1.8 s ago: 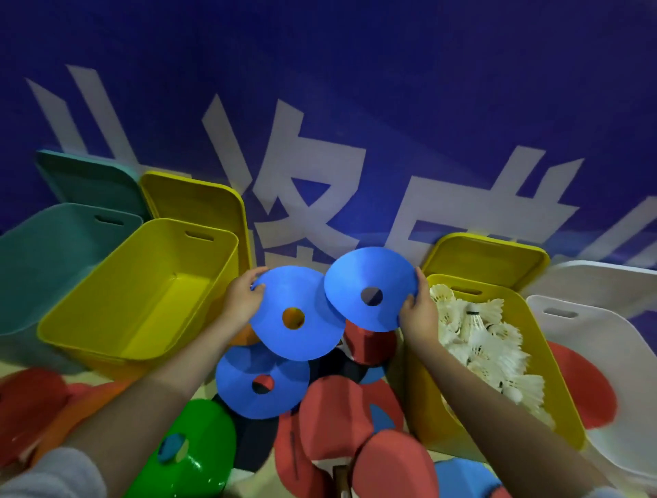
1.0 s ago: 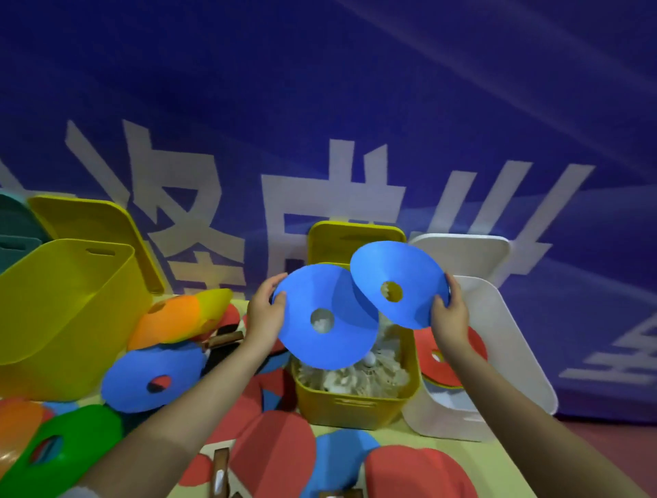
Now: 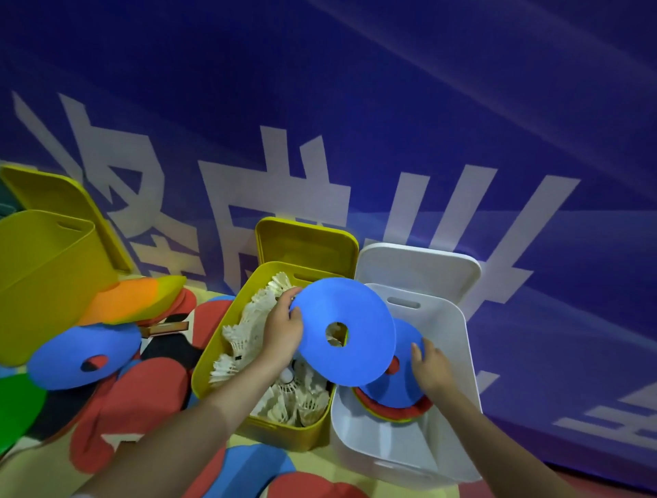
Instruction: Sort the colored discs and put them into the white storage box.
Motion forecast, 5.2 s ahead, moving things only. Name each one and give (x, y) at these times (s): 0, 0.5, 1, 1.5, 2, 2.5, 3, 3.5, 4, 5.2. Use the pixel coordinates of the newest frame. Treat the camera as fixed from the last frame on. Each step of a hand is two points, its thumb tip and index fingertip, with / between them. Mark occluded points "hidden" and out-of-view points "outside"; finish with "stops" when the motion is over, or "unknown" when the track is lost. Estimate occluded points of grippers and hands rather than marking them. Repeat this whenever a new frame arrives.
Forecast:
blue disc cone: (401, 365) (367, 383) hidden hidden hidden hidden hidden hidden hidden hidden
blue disc cone: (342, 332) (400, 354) (397, 367) (392, 358) stops
blue disc cone: (84, 356) (84, 356) (84, 356) (84, 356) (84, 356) (84, 356) (87, 359) (26, 369) (22, 374) (236, 317)
orange disc cone: (120, 301) (120, 301) (120, 301) (120, 301) (120, 301) (120, 301) (120, 301) (112, 302) (90, 300) (290, 293)
left hand: (294, 305)/(302, 286) (373, 311)/(386, 298) (377, 332)/(369, 321) (371, 323)/(380, 316) (198, 309)/(214, 309) (42, 357)/(45, 344) (33, 366)/(45, 347) outside outside (178, 293)/(191, 273)
right hand: (416, 346)/(422, 341) (474, 364)/(476, 343) (470, 361)/(471, 339) (459, 352)/(461, 334) (254, 313)/(246, 301) (146, 357)/(151, 347) (122, 308)/(143, 290) (89, 327)/(95, 288) (83, 311)/(94, 284) (367, 304)/(395, 279)

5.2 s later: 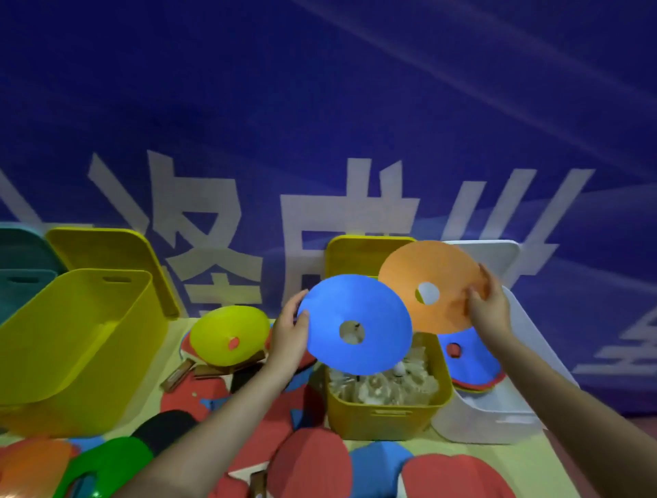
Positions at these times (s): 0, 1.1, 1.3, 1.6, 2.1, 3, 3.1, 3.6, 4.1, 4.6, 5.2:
blue disc cone: (354, 324) (431, 333) (451, 327) (482, 336) (462, 351) (471, 351) stops
orange disc cone: (432, 287) (522, 343) (565, 348) (565, 348) (565, 348) hidden hidden hidden hidden hidden hidden
yellow disc cone: (230, 335) (230, 335) (230, 335) (230, 335) (230, 335) (230, 335) (230, 335) (230, 335) (235, 332) (235, 335) (249, 339)
green disc cone: (101, 470) (101, 470) (101, 470) (101, 470) (101, 470) (101, 470) (101, 470) (101, 470) outside (100, 494) (195, 399)
left hand: (305, 313)/(308, 293) (399, 323)/(393, 302) (418, 316)/(414, 294) (454, 324)/(454, 304) (444, 338)/(432, 323) (338, 326)/(349, 319) (299, 338)/(308, 331) (151, 408)/(155, 395) (134, 446)/(127, 431) (141, 423)/(136, 428) (168, 424)/(161, 410)
right hand: (470, 289)/(481, 266) (481, 341)/(481, 324) (514, 328)/(509, 310) (543, 341)/(536, 324) (545, 341)/(536, 323) (384, 357)/(364, 343) (347, 357)/(330, 344) (256, 357)/(252, 343) (240, 345)/(260, 344) (264, 348)/(262, 354) (280, 348)/(278, 349)

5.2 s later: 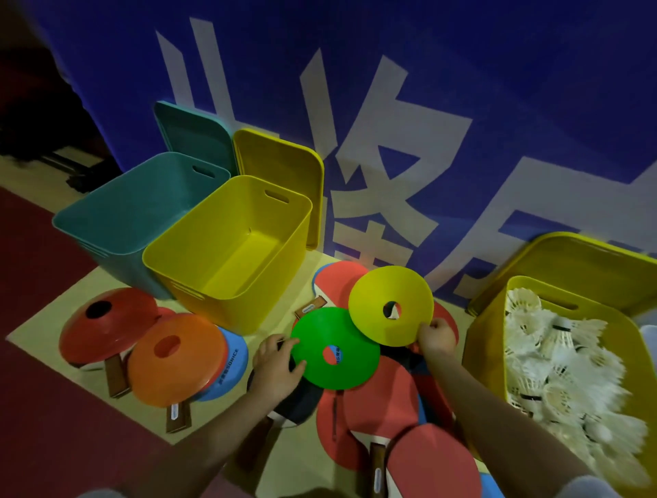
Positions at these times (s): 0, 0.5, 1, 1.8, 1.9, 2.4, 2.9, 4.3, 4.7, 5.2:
yellow disc cone: (391, 306) (393, 303) (434, 284) outside outside outside hidden hidden hidden hidden
green disc cone: (335, 348) (337, 348) (341, 341) (619, 425) (654, 441) outside outside outside stops
left hand: (304, 359)/(298, 341) (300, 345)/(302, 316) (300, 313)/(310, 299) (542, 350)/(552, 331) (572, 362)/(585, 344) (631, 385)/(634, 366) outside (580, 367)/(581, 349) (389, 356)/(398, 340) (217, 355)/(203, 342)
right hand: (424, 330)/(422, 330) (425, 318)/(427, 327) (477, 280)/(473, 278) outside outside outside outside outside (513, 343)/(498, 322) (423, 336)/(431, 336)

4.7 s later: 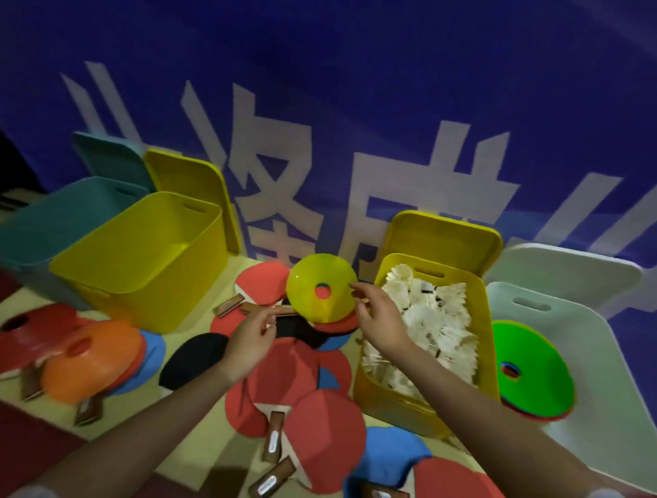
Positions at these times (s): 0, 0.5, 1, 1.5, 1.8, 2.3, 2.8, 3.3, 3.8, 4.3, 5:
yellow disc cone: (322, 289) (322, 288) (330, 289) (316, 284) (306, 287) (314, 250) (424, 291) (592, 369) (546, 374) (528, 394) hidden
orange disc cone: (90, 359) (83, 360) (89, 363) (89, 344) (154, 360) (212, 346) (305, 319) (418, 337) (485, 362) (551, 359) (547, 375)
left hand: (271, 328)/(281, 314) (123, 350)/(111, 340) (126, 400)/(113, 357) (82, 330)/(94, 318) (115, 339)/(120, 328) (166, 331)/(167, 302) (257, 301)/(263, 271) (364, 316)/(372, 284) (437, 334)/(436, 301) (509, 327)/(507, 298) (531, 361)/(520, 330)
right hand: (358, 299)/(350, 285) (322, 316)/(333, 317) (324, 319)/(336, 324) (330, 311)/(335, 310) (331, 304)/(332, 301) (352, 273)/(362, 255) (473, 323)/(486, 303) (635, 418)/(654, 398) (549, 398)/(563, 380) (634, 382)/(630, 359) (632, 382)/(631, 361)

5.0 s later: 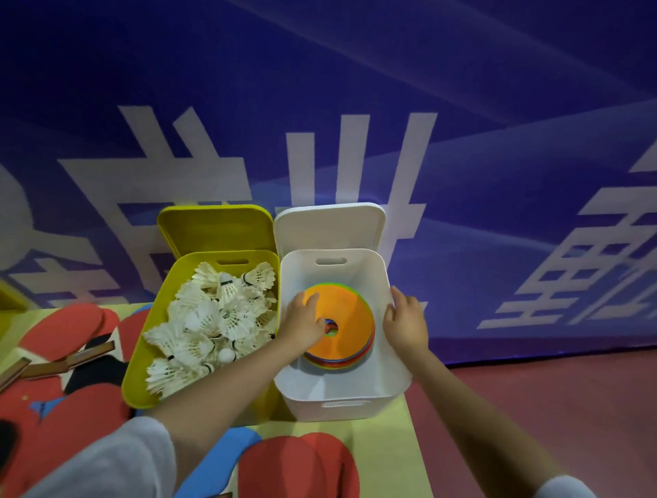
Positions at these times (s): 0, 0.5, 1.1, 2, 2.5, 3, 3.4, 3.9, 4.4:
red disc cone: outside outside outside outside outside outside (230, 300) (325, 323) (323, 323)
left hand: (323, 315)/(314, 290) (109, 322)/(121, 301) outside outside outside outside (129, 311)/(139, 289) (142, 332)/(146, 312) (141, 326)/(147, 312)
right hand: (391, 303)/(393, 285) (161, 308)/(149, 301) outside outside outside (92, 341)/(101, 314) (281, 304)/(285, 280) (337, 327)/(357, 316) (340, 333)/(360, 317)

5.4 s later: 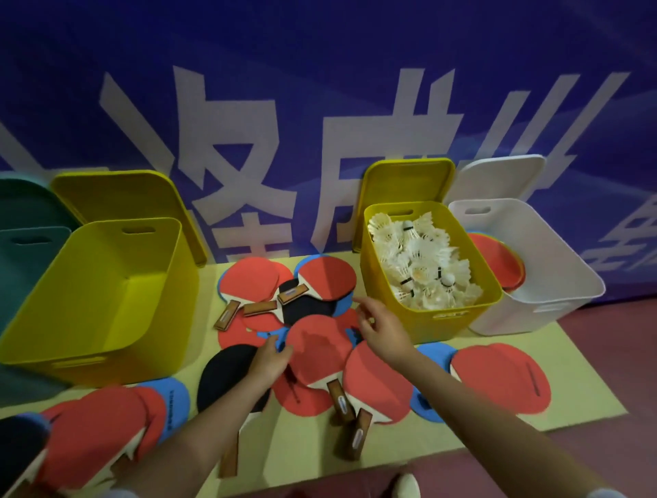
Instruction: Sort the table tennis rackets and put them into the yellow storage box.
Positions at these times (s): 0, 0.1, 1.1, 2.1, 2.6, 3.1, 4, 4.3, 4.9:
red table tennis racket: (318, 352) (316, 352) (319, 324) (102, 278) (129, 300) (115, 349) stops
red table tennis racket: (377, 383) (374, 385) (359, 352) (161, 261) (124, 261) (144, 259) (128, 304) (133, 307) (49, 300)
left hand: (292, 345)/(287, 343) (292, 350)/(292, 347) (304, 312)/(302, 287) (94, 263)/(93, 244) (117, 292)/(114, 275) (111, 259)/(120, 246) (54, 269)/(52, 250) (55, 270)/(52, 249) (96, 236)/(112, 222)
right hand: (361, 314)/(353, 296) (371, 343)/(369, 323) (378, 343)/(392, 319) (182, 241)/(202, 229) (132, 249)/(142, 225) (159, 250)/(172, 227) (158, 292)/(162, 281) (155, 304)/(172, 288) (208, 248)/(209, 236)

